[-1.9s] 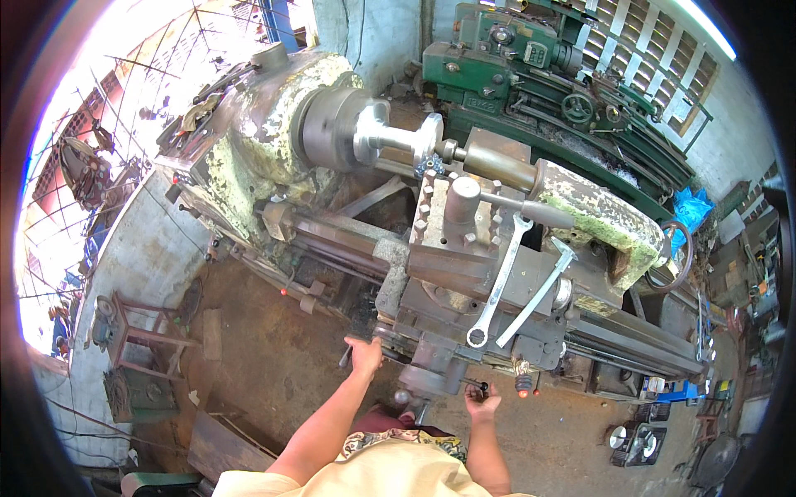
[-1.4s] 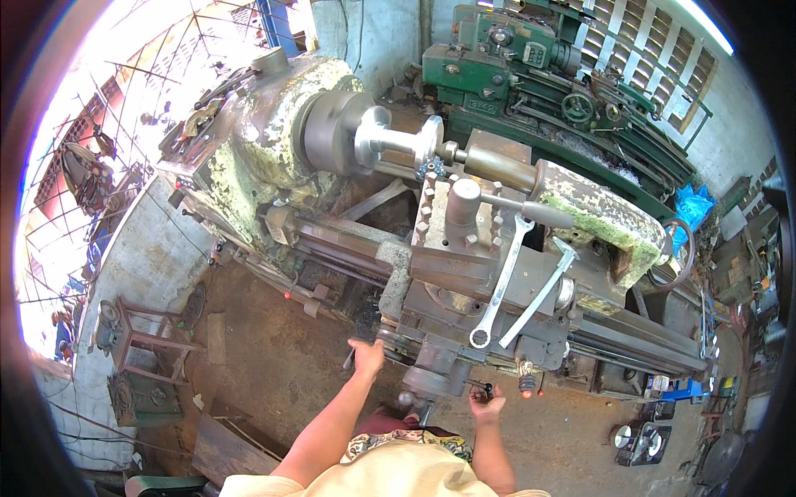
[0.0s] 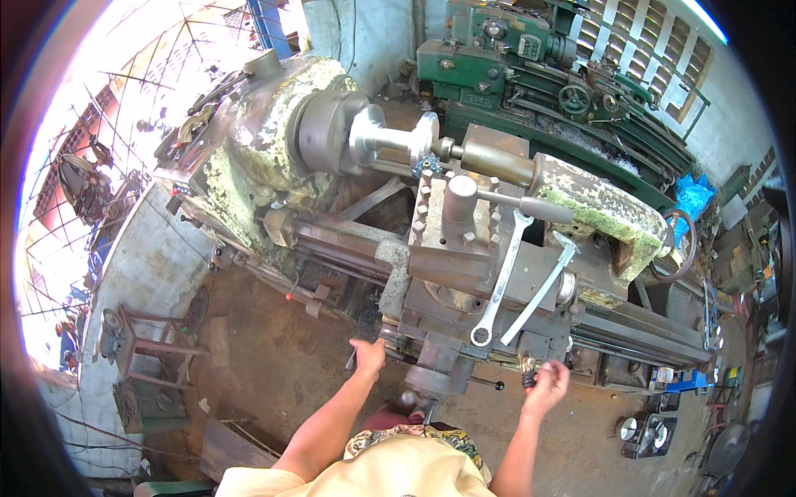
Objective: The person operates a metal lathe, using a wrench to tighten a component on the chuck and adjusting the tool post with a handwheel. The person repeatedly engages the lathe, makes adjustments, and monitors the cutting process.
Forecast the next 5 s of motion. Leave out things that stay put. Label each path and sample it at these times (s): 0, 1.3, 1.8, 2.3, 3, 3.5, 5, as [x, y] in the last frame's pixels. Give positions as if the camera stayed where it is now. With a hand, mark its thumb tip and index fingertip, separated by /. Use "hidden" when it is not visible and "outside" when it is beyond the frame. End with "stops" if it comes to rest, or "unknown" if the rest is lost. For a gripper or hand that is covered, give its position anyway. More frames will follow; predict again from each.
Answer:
large carriage handwheel: [377, 349] [378, 351] [376, 350] [376, 350] [376, 350] [378, 349] [400, 369]
left hand: [383, 339]/[349, 341] [381, 338]/[358, 339] [382, 337]/[361, 339] [379, 337]/[359, 339] [380, 337]/[364, 339] [379, 339]/[366, 346] [379, 362]/[377, 359]
right hand: [549, 365]/[550, 366] [532, 354]/[536, 357] [532, 355]/[536, 357] [532, 356]/[537, 358] [533, 355]/[537, 357] [531, 356]/[536, 357] [471, 374]/[488, 360]

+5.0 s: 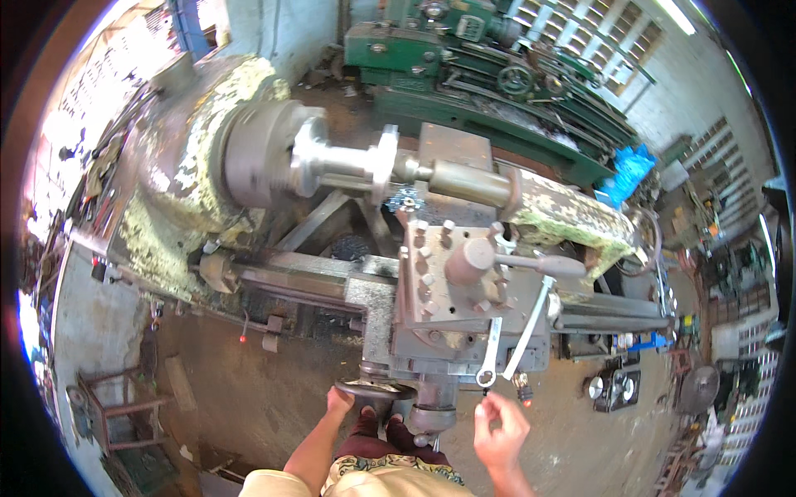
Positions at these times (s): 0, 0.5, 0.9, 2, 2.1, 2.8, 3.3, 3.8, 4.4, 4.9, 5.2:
silver combination wrench: [491, 348] [507, 331] [640, 313] [505, 195] [510, 202] [507, 197] [502, 178] [487, 207] [584, 212] [514, 325] [502, 314]
left hand: [354, 387]/[350, 383] [389, 403]/[392, 401] [392, 401]/[394, 399] [395, 397]/[393, 397] [395, 396]/[393, 396] [395, 395]/[394, 397] [395, 395]/[393, 399] [394, 394]/[392, 396] [390, 398]/[379, 391] [349, 398]/[347, 387] [348, 387]/[347, 380]
right hand: [476, 413]/[489, 397] [497, 359]/[515, 333] [599, 389]/[620, 359] [569, 215]/[561, 199] [575, 217]/[565, 202] [578, 215]/[570, 200] [564, 211]/[554, 190] [545, 221]/[536, 208] [623, 293]/[625, 260] [503, 380]/[517, 356] [479, 367]/[494, 342]

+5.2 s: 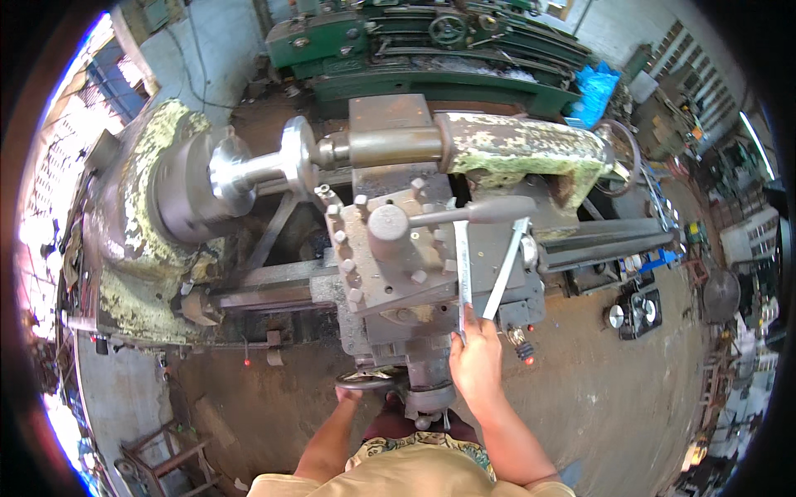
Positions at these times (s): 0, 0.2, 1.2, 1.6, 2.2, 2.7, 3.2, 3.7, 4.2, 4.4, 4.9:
silver combination wrench: [464, 276] [462, 268] [456, 290] stops
left hand: [359, 380]/[357, 373] [380, 381]/[379, 381] [361, 394]/[368, 391] [339, 376]/[339, 374] [338, 376]/[341, 372] [339, 374]/[339, 373] [347, 377]/[342, 377] [346, 374]/[343, 379] [377, 430]/[371, 434] [387, 457]/[390, 461] [403, 468]/[408, 472]
right hand: [459, 336]/[468, 307] [458, 334]/[469, 304] [464, 392]/[470, 382] [421, 411]/[443, 385] [423, 407]/[440, 381] [456, 400]/[434, 397] [487, 350]/[480, 355] [476, 343]/[470, 349] [441, 372]/[446, 375] [415, 384]/[420, 384] [404, 426]/[406, 423]

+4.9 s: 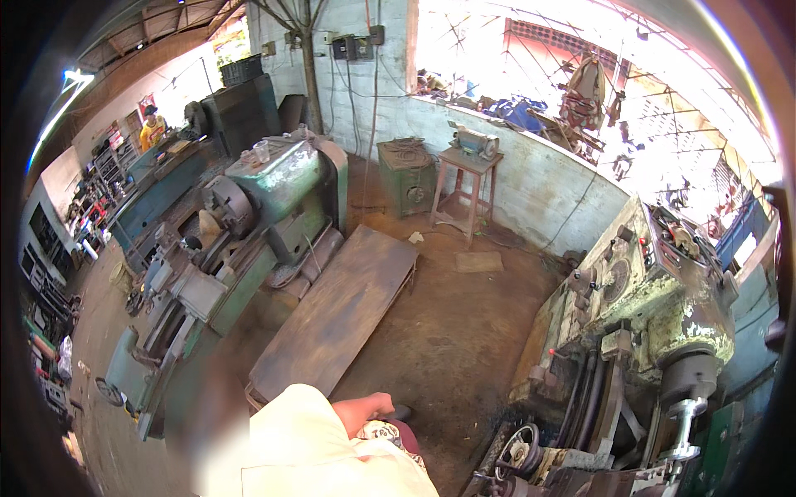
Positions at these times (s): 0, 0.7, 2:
left hand: [394, 412]/[383, 410] [402, 407]/[395, 404] [398, 402]/[401, 394]
right hand: [466, 456]/[464, 457] [463, 477]/[463, 475] outside

